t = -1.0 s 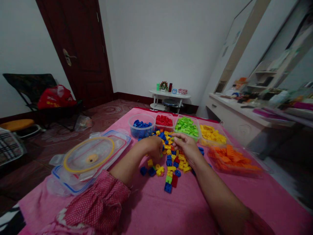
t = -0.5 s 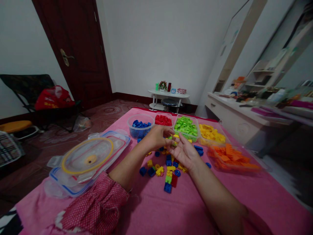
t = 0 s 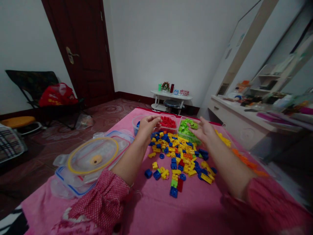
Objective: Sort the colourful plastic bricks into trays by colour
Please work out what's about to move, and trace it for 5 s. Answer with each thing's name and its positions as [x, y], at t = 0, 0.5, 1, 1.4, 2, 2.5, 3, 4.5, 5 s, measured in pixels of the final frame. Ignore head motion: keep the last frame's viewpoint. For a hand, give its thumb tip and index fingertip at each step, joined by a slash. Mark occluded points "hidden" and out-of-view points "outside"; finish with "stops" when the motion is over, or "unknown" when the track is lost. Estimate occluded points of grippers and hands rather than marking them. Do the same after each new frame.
pile of mixed bricks: [179, 155] [179, 155] [166, 156] [172, 149] [188, 156] stops
bunch of green bricks: hidden hidden hidden hidden hidden hidden hidden [175, 166] [175, 148]
left hand: [163, 119]/[161, 118] [152, 113]/[151, 112] [158, 117]/[157, 116] [162, 125]/[163, 125] [164, 154]/[165, 155] [168, 158]/[170, 152] [167, 163]/[168, 156] [164, 158]/[161, 157] [179, 138]/[174, 143]

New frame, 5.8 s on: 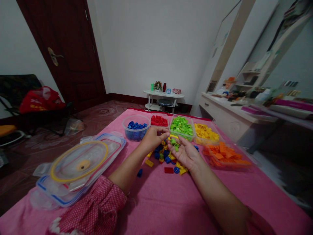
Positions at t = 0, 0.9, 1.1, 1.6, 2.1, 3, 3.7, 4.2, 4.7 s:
left hand: [171, 135]/[171, 135] [163, 160]/[162, 156] [163, 162]/[161, 158] [171, 137]/[165, 145] [172, 143]/[171, 143] [179, 141]/[170, 148] [171, 136]/[169, 144] [166, 141]/[168, 141] [163, 146]/[167, 139]
right hand: [177, 137]/[176, 136] [178, 148]/[175, 146] [177, 150]/[173, 148] [194, 145]/[191, 144] [190, 146]/[187, 143] [170, 149]/[171, 142] [177, 131]/[178, 127] [178, 143]/[177, 139] [180, 147]/[178, 144]

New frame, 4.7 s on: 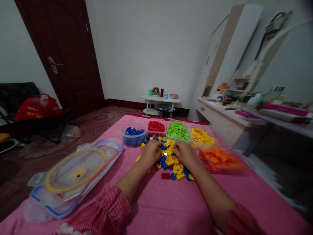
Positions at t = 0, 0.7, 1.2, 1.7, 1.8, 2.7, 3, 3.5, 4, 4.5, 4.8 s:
blue brick: hidden hidden hidden hidden hidden hidden hidden hidden [166, 154] [137, 124] hidden
small yellow brick: hidden hidden hidden [196, 131] [206, 131] hidden hidden hidden hidden hidden hidden
left hand: [160, 151]/[163, 144] [166, 143]/[164, 141] [169, 140]/[167, 141] [169, 142]/[167, 145] [169, 143]/[167, 146] [170, 152]/[172, 147] [176, 163]/[180, 156] [174, 150]/[175, 147] [166, 135]/[176, 149] [144, 122]/[141, 119] [153, 132]/[156, 130]
right hand: [177, 151]/[175, 148] [171, 147]/[169, 142] [166, 149]/[165, 144] [193, 132]/[194, 131] [201, 131]/[204, 130] [195, 137]/[191, 133] [190, 153]/[187, 151] [187, 157]/[186, 148] [171, 145]/[168, 137] [173, 140]/[170, 136] [181, 145]/[176, 140]

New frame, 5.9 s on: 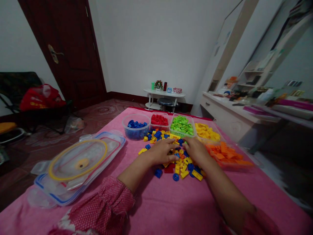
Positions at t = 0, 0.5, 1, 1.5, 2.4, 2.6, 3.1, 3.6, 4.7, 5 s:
pile of mixed bricks: [174, 155] [171, 156] [171, 156] [166, 151] [170, 156] stops
small green brick: hidden [183, 143] [189, 142] [204, 130] hidden hidden hidden hidden hidden hidden
left hand: [178, 159]/[180, 147] [163, 140]/[164, 140] [156, 144]/[156, 144] [199, 172]/[199, 163] unknown
right hand: [184, 144]/[182, 140] [180, 145]/[178, 142] [185, 143]/[185, 141] [198, 130]/[198, 128] [190, 132]/[188, 130] [186, 142]/[185, 136] [189, 133]/[190, 120] [176, 150]/[170, 143] [174, 162]/[169, 160] [175, 145]/[175, 146]

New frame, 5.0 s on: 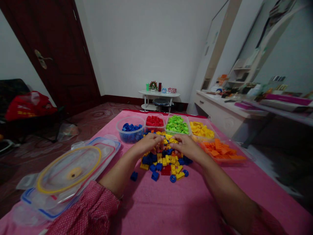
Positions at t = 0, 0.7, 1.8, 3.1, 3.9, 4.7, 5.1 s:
left hand: [166, 138]/[167, 144] [171, 139]/[169, 136] [169, 148]/[165, 153] [163, 151]/[164, 151] [162, 149]/[164, 149] [164, 152]/[165, 153] [165, 152]/[165, 152]
right hand: [169, 145]/[170, 146] [189, 131]/[188, 127] [173, 151]/[170, 145] [181, 151]/[178, 151] [175, 159]/[175, 152] [215, 139]/[217, 139] [217, 143]/[215, 139]

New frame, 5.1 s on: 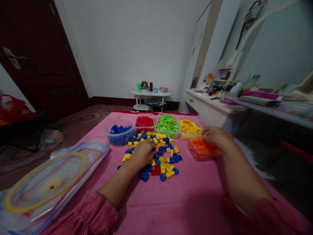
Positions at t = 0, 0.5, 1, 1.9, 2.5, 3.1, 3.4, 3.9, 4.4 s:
pile of mixed bricks: [158, 155] [158, 155] [158, 155] [158, 155] [158, 155] [158, 155] [144, 159] [147, 161] [147, 161]
left hand: [155, 151]/[155, 151] [162, 140]/[161, 150] [154, 150]/[157, 150] [151, 149]/[155, 144] [145, 147]/[146, 146] [145, 148]/[149, 148] [139, 146]/[143, 143] [148, 147]/[141, 154] [145, 155]/[148, 152]
right hand: [203, 139]/[202, 135] [167, 145]/[163, 136] [168, 157]/[163, 156] [181, 137]/[178, 135] [158, 149]/[152, 146] [159, 147]/[154, 142] [151, 152]/[144, 150] [158, 148]/[154, 148] [158, 147]/[152, 145]

